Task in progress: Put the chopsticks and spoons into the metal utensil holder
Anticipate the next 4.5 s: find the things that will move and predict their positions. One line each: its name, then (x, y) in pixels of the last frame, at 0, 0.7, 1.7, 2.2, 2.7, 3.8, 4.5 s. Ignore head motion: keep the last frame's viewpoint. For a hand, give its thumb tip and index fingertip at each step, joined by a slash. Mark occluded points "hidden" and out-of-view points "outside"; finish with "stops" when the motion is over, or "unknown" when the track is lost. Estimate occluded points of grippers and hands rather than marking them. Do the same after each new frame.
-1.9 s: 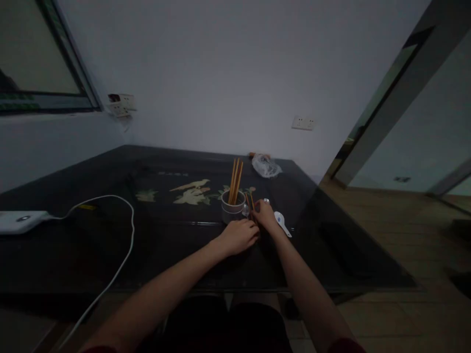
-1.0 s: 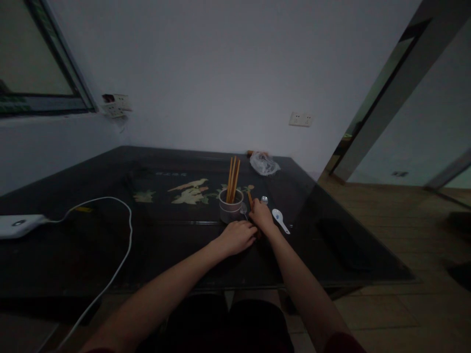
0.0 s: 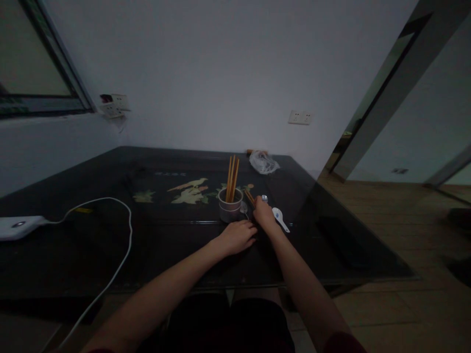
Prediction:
bunch of wooden chopsticks: (256, 207) (262, 201) (250, 196) (250, 196) (251, 197) (248, 195) (255, 192)
left hand: (254, 241)/(255, 236) (255, 235)/(260, 233) (248, 221)/(250, 222) (249, 220)/(250, 221) (247, 220)/(248, 221) (236, 211)/(220, 187) (235, 215)/(228, 195)
right hand: (259, 209)/(255, 204) (256, 198)/(256, 193) (246, 209)/(246, 206) (246, 207)/(244, 204) (247, 207)/(246, 206) (243, 209)/(242, 209) (250, 197)/(251, 198)

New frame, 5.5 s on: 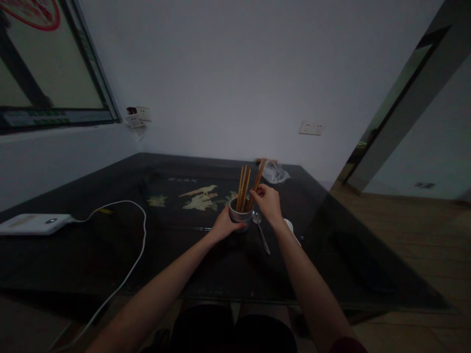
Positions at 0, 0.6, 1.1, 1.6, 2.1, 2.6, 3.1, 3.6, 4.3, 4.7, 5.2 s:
left hand: (246, 225)/(238, 202) (245, 225)/(237, 205) (246, 224)/(238, 203) (245, 224)/(238, 202) (246, 225)/(238, 203) (246, 224)/(238, 203) (245, 225)/(237, 203) (246, 224)/(238, 202) (246, 223)/(237, 201) (245, 222)/(231, 194) (237, 209)/(223, 187)
right hand: (251, 191)/(253, 193) (249, 195)/(251, 197) (247, 194)/(249, 198) (246, 194)/(249, 196) (248, 193)/(250, 192) (250, 192)/(250, 196) (248, 193)/(252, 191) (273, 205)/(272, 209) (286, 220)/(287, 217) (292, 223)/(289, 217) (292, 221)/(287, 219)

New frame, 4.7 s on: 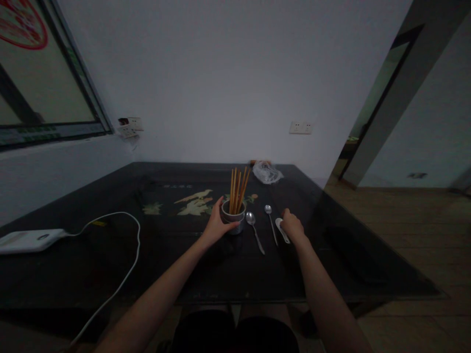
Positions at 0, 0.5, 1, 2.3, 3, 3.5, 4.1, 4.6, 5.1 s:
white ceramic soup spoon: (281, 228) (279, 228) (274, 217) (242, 233) (241, 221) (235, 199) (225, 195) (232, 201) (233, 203)
left hand: (238, 224)/(224, 198) (228, 212)/(212, 192) (246, 238)/(255, 233) (238, 222)/(236, 230) (239, 219)/(235, 226) (234, 196)/(231, 202) (224, 192)/(223, 197) (229, 202)/(225, 208) (229, 205)/(226, 209)
right hand: (286, 221)/(283, 216) (286, 220)/(281, 218) (278, 207)/(275, 205) (246, 221)/(242, 216) (241, 223)/(242, 230) (253, 201)/(246, 206) (244, 214)/(249, 202) (232, 229)/(238, 210) (233, 228)/(238, 210)

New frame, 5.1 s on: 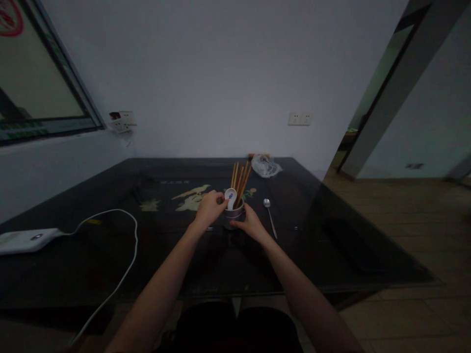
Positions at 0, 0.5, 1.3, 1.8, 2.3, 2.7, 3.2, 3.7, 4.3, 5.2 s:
large metal spoon: (252, 227) (252, 227) (252, 227) (252, 227) (252, 227) (252, 227) (252, 227) (248, 225) (254, 220) (246, 189)
left hand: (227, 200)/(224, 204) (225, 202)/(224, 206) (218, 187)/(220, 193) (209, 192)/(211, 201) (217, 197)/(217, 208) (233, 214)/(232, 222) (248, 232)/(245, 237) (250, 232)/(248, 238) (229, 209)/(231, 217) (215, 197)/(223, 199)
right hand: (231, 223)/(236, 204) (231, 223)/(236, 205) (232, 223)/(235, 207) (233, 223)/(236, 208) (234, 224)/(237, 207) (246, 217)/(245, 204) (264, 209)/(264, 210) (248, 220)/(254, 220) (253, 212)/(257, 216) (258, 181)/(263, 183)

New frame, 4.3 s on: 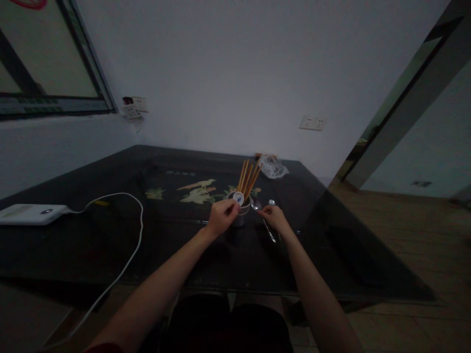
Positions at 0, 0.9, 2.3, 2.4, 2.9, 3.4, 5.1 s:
large metal spoon: (264, 220) (268, 187) (243, 193) stops
left hand: (238, 205)/(239, 214) (223, 192)/(230, 195) (225, 194)/(230, 197) (225, 194)/(230, 197) (221, 191)/(226, 193) (218, 187)/(224, 191) unknown
right hand: (258, 211)/(262, 216) (272, 181)/(275, 183) (247, 196)/(249, 196) (250, 194)/(251, 194) (280, 199)/(280, 202) (275, 210)/(278, 213) (277, 214)/(278, 217)

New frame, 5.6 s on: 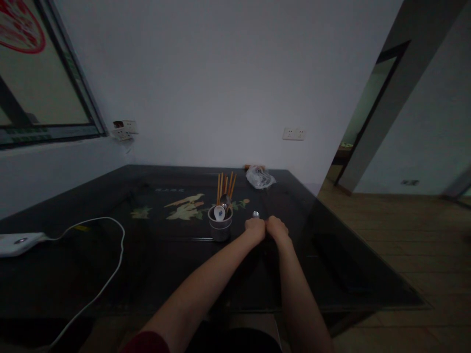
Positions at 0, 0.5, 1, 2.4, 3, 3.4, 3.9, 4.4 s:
slim long-handled metal spoon: hidden (259, 221) (225, 184) (215, 200) (218, 203) stops
right hand: (266, 221)/(268, 224) (270, 222)/(270, 223) (261, 224)/(263, 225) (215, 235)/(224, 212) stops

